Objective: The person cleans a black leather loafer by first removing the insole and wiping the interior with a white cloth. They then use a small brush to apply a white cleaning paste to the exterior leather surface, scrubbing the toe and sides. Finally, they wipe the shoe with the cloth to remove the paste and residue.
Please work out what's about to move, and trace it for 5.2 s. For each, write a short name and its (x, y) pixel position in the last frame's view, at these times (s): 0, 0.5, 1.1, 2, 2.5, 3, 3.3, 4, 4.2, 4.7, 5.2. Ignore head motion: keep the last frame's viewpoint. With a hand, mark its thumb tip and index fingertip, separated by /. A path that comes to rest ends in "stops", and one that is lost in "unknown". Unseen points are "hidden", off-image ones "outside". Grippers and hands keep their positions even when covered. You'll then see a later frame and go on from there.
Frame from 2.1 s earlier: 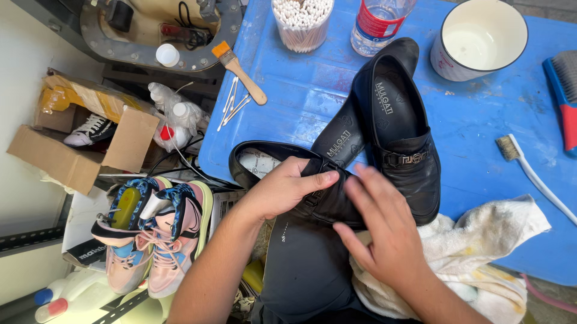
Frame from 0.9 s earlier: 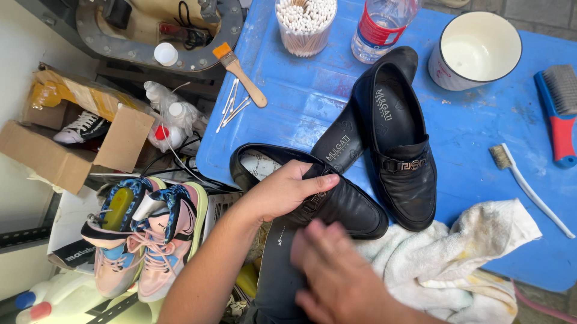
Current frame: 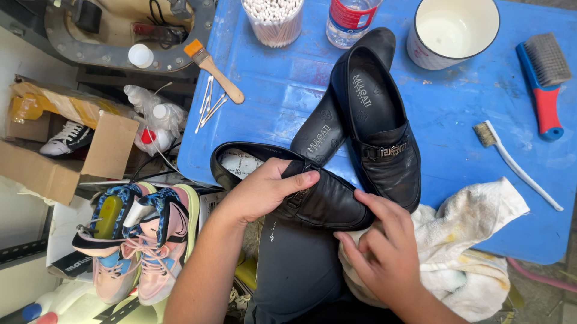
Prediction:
black leather loafer with white lining: (293, 187) (285, 189) (282, 206) (306, 200) (299, 220) (343, 233) (335, 223) (359, 234) (363, 231) (358, 228) (355, 232)
left hand: (314, 176)/(318, 186) (307, 223)/(310, 214) (320, 267)/(328, 234) (284, 182)/(286, 156) (236, 154)/(275, 139) (291, 150)/(334, 141) (324, 220)/(313, 148) (255, 176)/(307, 138) (257, 164)/(311, 139) (264, 143)/(298, 136) (292, 159)/(302, 142)
right hand: (335, 238)/(353, 217) (334, 241)/(361, 216) (358, 238)/(345, 200) (299, 287)/(340, 190) (302, 290)/(318, 223) (399, 276)/(348, 208) (370, 283)/(357, 197) (411, 230)/(333, 221) (429, 224)/(324, 260) (404, 230)/(320, 250) (397, 228)/(316, 255)

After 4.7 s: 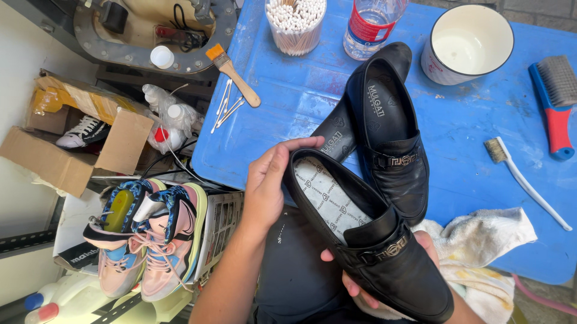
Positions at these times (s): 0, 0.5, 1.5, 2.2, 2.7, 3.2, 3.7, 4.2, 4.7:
black leather loafer with white lining: (368, 234) (364, 238) (356, 242) (344, 244) (332, 242) (349, 247) (325, 214) (332, 220) (335, 219)
left hand: (281, 146)/(313, 141) (307, 163)/(317, 148) (298, 165)/(294, 156) (298, 170)/(287, 166) (303, 165)/(297, 165) (253, 196)/(274, 148) (255, 158)/(275, 136) (289, 184)/(288, 159) (331, 219)/(290, 161)
right hand: (413, 239)/(328, 254) (406, 237)/(323, 259) (395, 239)/(323, 241) (380, 242)/(323, 239) (365, 251)/(314, 238) (386, 234)/(331, 292) (341, 291)/(356, 217) (372, 288)/(350, 236) (377, 287)/(349, 236)

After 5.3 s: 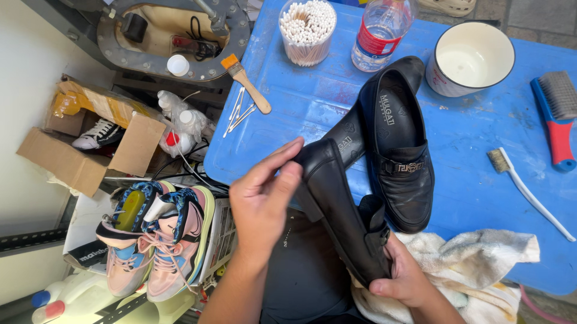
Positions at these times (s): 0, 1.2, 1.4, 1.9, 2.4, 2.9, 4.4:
black leather loafer with white lining: (347, 212) (476, 190) (526, 185) outside outside outside outside
black insole: (350, 133) (350, 133) (350, 133) (350, 133) (350, 133) (350, 133) (324, 129)
left hand: (298, 168)/(293, 145) outside/(486, 235) outside/(550, 259) (387, 201)/(392, 194) (372, 187)/(374, 188) (378, 191)/(377, 193) (315, 177)/(287, 118)
right hand: (375, 284)/(361, 224) (541, 280)/(424, 216) (569, 284)/(452, 213) outside (570, 118)/outside (555, 142)/(574, 138) (397, 196)/(444, 122)

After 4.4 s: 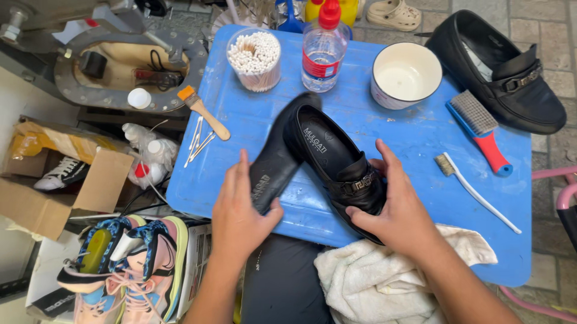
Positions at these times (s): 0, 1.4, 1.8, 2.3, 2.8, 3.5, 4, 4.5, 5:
black leather loafer with black insole: (341, 171) (317, 193) (329, 186) (334, 179) (336, 183) (327, 176) (325, 177) (339, 184) (332, 181)
black insole: (278, 155) (216, 119) stops
left hand: (274, 202)/(239, 149) (286, 197)/(280, 190) (326, 193)/(328, 175) (339, 190)/(329, 166) (317, 230)/(327, 157) (363, 220)/(325, 169) (414, 247)/(388, 182) (338, 211)/(308, 185) (340, 225)/(336, 210)
right hand: (350, 212)/(382, 141) (347, 230)/(340, 173) (360, 217)/(370, 185) (382, 188)/(382, 151) (403, 149)/(387, 156) (405, 145)/(387, 155) (405, 145)/(392, 152) (402, 161)/(388, 146) (391, 164)/(390, 139)

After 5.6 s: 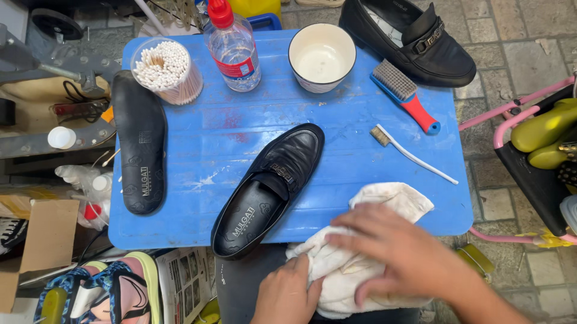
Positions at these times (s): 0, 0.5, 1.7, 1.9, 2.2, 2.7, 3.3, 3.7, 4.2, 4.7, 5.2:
stained white towel: (352, 257) (407, 279) (314, 314) (297, 316) (294, 318) (317, 304) (309, 303) (302, 305) (306, 287) (276, 304) (298, 273)
left hand: (325, 282)/(305, 259) (328, 279)/(305, 243) (243, 319)/(244, 291) (267, 316)/(265, 290) (248, 311)/(245, 271) (210, 295)/(208, 279) (196, 294)/(198, 269) (154, 310)/(155, 295) (173, 258)/(180, 249) (163, 283)/(155, 246) (284, 300)/(287, 255)
right hand: (355, 291)/(332, 232) (499, 263)/(481, 260) (459, 275)/(462, 255) (367, 293)/(360, 254) (350, 269)/(338, 256) (448, 278)/(434, 238) (434, 269)/(431, 272) (437, 263)/(441, 265) (441, 222)/(444, 203) (332, 277)/(338, 271) (386, 207)/(393, 194)

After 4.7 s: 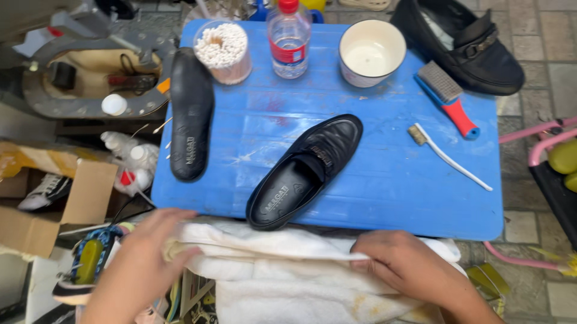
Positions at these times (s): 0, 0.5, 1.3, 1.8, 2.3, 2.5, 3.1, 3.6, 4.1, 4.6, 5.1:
black leather loafer with black insole: (305, 171) (305, 171) (315, 161) (307, 157) (299, 145) (306, 139) (303, 147) (303, 144) (294, 159) (281, 162) (280, 157)
stained white towel: (311, 274) (333, 246) stops
white toothbrush: (448, 159) (448, 159) (409, 68) (376, 49) (398, 58) (399, 72) (374, 100) (355, 129) (348, 142) (364, 115) (356, 125)
left hand: (196, 249)/(191, 214) (302, 284)/(308, 241) (300, 184)/(301, 180) (297, 178)/(315, 160) (304, 157)/(313, 131) (302, 139)/(312, 129) (298, 151)/(302, 143) (302, 133)/(284, 137) (291, 132)/(306, 117) (287, 135)/(300, 124) (288, 128)/(300, 118)
right hand: (355, 264)/(360, 260) (416, 202)/(424, 190) (417, 77)/(422, 73) (395, 55)/(385, 53) (401, 63)/(400, 53) (412, 74)/(406, 65) (383, 112)/(375, 94) (372, 140)/(358, 120) (371, 151)/(355, 130) (373, 128)/(366, 114) (373, 133)/(362, 117)

